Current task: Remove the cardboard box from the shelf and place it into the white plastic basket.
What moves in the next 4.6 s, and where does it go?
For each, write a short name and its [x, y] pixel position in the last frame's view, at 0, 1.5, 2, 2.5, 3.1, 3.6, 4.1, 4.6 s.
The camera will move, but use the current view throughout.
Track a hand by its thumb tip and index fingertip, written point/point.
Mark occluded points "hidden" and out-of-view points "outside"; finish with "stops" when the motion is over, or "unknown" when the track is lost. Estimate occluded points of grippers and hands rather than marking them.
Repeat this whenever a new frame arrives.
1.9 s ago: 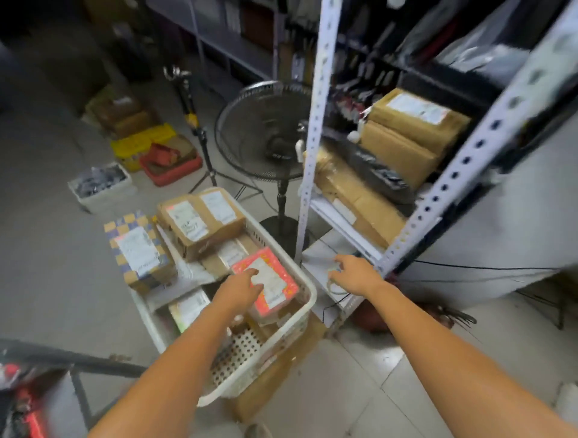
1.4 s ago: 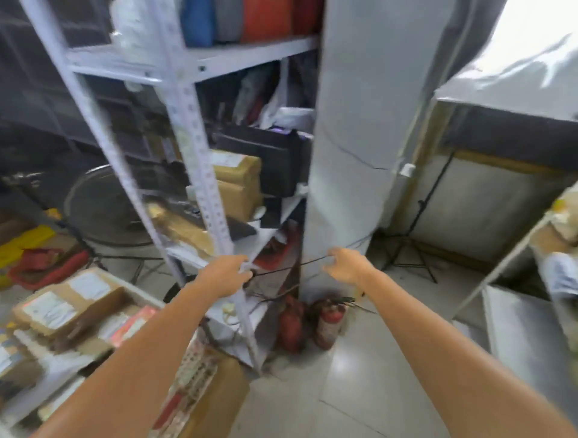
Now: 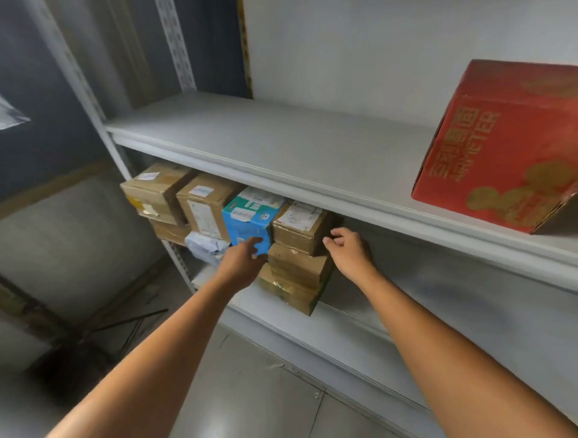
small cardboard box with blue-cornered label: [303, 226] [343, 309] [353, 312] [375, 287] [444, 305] [543, 360] [551, 357] [551, 357]
left hand: [266, 255]/[260, 238] [331, 333]/[310, 293] [343, 347]/[327, 295] [360, 317]/[365, 285] [433, 317]/[424, 283] [539, 372]/[540, 346] [520, 361]/[510, 341] [322, 301]/[320, 286]
right hand: [323, 238]/[328, 233] [361, 326]/[360, 301] [379, 337]/[380, 303] [387, 324]/[411, 286] [464, 334]/[472, 306] [568, 383]/[569, 365] outside [407, 303]/[411, 285]

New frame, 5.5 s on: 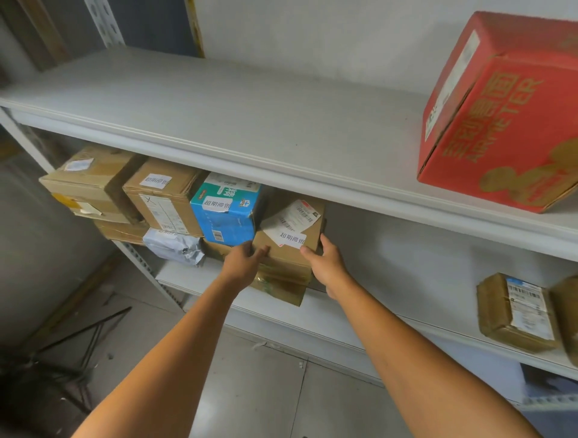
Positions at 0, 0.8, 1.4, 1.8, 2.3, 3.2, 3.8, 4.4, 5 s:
cardboard box with diagonal label: [289, 232] [296, 321] outside hidden hidden hidden hidden hidden hidden
left hand: [267, 245]/[261, 255] [325, 394]/[290, 375] unknown
right hand: [301, 247]/[313, 235] [357, 353]/[343, 308] outside unknown

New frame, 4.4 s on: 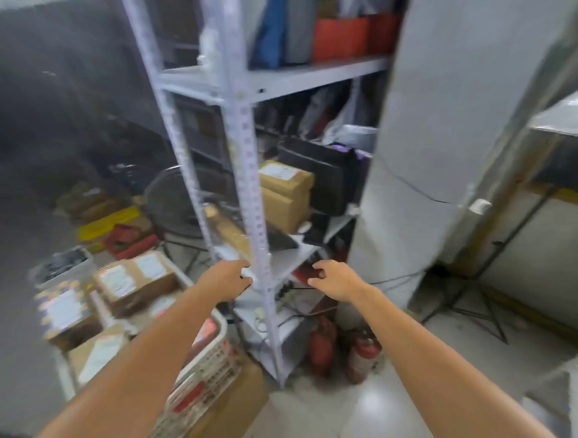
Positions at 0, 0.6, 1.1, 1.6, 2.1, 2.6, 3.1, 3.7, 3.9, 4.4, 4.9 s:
flat cardboard box with green tape: outside outside outside outside outside outside [475, 337] [302, 345] [254, 353] [163, 317] [166, 312]
left hand: [250, 276]/[247, 265] [484, 278]/[483, 269] outside outside outside outside [434, 342]/[431, 303] [271, 372]/[260, 330] [228, 388]/[209, 347] [147, 348]/[125, 327] [158, 336]/[139, 324]
right hand: [307, 280]/[313, 270] outside outside outside outside outside [494, 380]/[525, 359] [323, 374]/[336, 338] [279, 376]/[288, 337] [189, 328]/[190, 304] [190, 314]/[189, 299]

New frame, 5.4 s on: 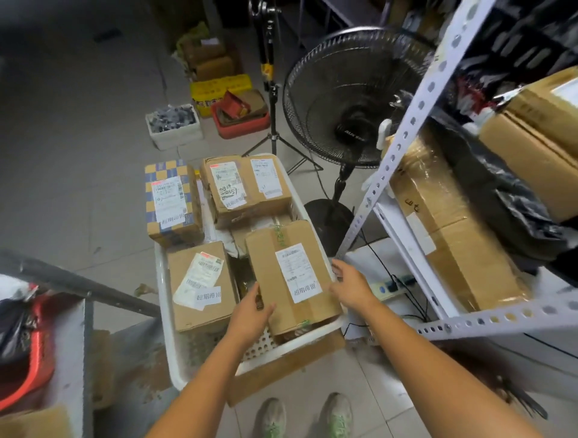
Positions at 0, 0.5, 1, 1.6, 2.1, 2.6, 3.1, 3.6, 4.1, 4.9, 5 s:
left hand: [276, 302]/[262, 277] [342, 298]/[336, 263] outside unknown
right hand: [330, 286]/[325, 263] [438, 340]/[441, 306] outside unknown

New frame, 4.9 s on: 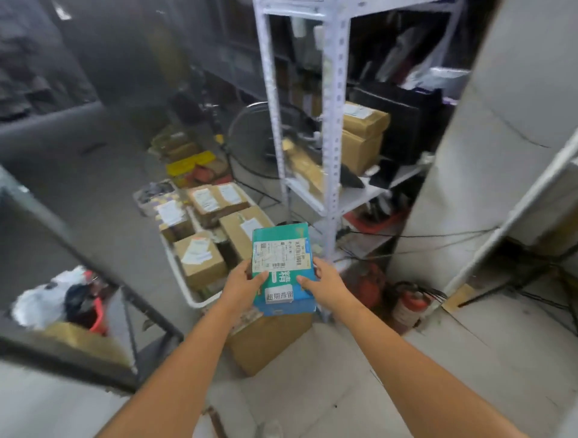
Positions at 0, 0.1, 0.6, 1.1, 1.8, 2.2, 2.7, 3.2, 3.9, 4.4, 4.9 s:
blue and teal box: [283, 268] [257, 261] [201, 236] [192, 240] [200, 240] [200, 240] [200, 240] hidden hidden hidden hidden
left hand: [267, 270]/[264, 258] [238, 265]/[234, 254] [179, 232]/[174, 225] [174, 230]/[165, 226] [169, 222]/[164, 219] [214, 182]/[212, 176] [389, 196]/[386, 189] outside outside outside outside
right hand: [297, 279]/[300, 262] [269, 271]/[270, 253] [199, 225]/[199, 215] [192, 223]/[192, 216] [208, 207]/[214, 202] [265, 182]/[272, 179] [466, 214]/[473, 207] outside outside outside outside

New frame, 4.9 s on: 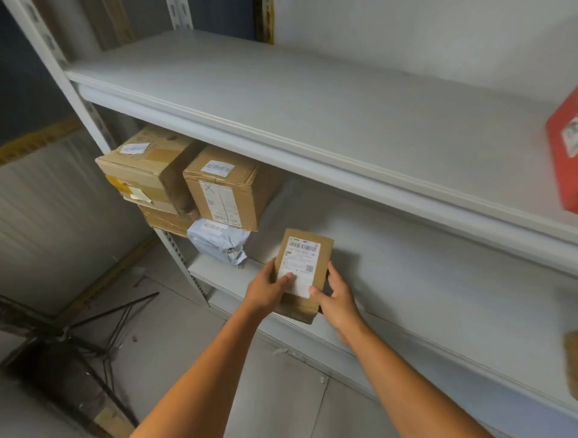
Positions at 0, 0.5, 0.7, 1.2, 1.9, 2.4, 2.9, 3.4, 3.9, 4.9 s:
small brown box with white barcode label: [303, 273] [332, 290] [345, 286] [346, 275] [336, 269] [416, 298] [458, 311] [457, 306] stops
tall cardboard box with X-marked label: [229, 188] [229, 188] [229, 188] [229, 188] [229, 188] [229, 188] [229, 188] [229, 188] [229, 188] [229, 208]
left hand: [291, 273]/[282, 258] [323, 320]/[309, 284] [343, 320]/[319, 279] [350, 302]/[315, 255] [323, 295]/[309, 259] [411, 312]/[399, 273] [458, 315]/[442, 288] [369, 303]/[357, 285] [202, 234]/[194, 219] [197, 207]/[196, 213]
right hand: [310, 291]/[318, 259] [349, 313]/[363, 268] [368, 308]/[376, 259] [372, 299]/[378, 250] [348, 310]/[367, 252] [429, 323]/[444, 291] [477, 329]/[484, 306] [436, 298]/[432, 277] [275, 225]/[284, 208] [255, 216]/[270, 197]

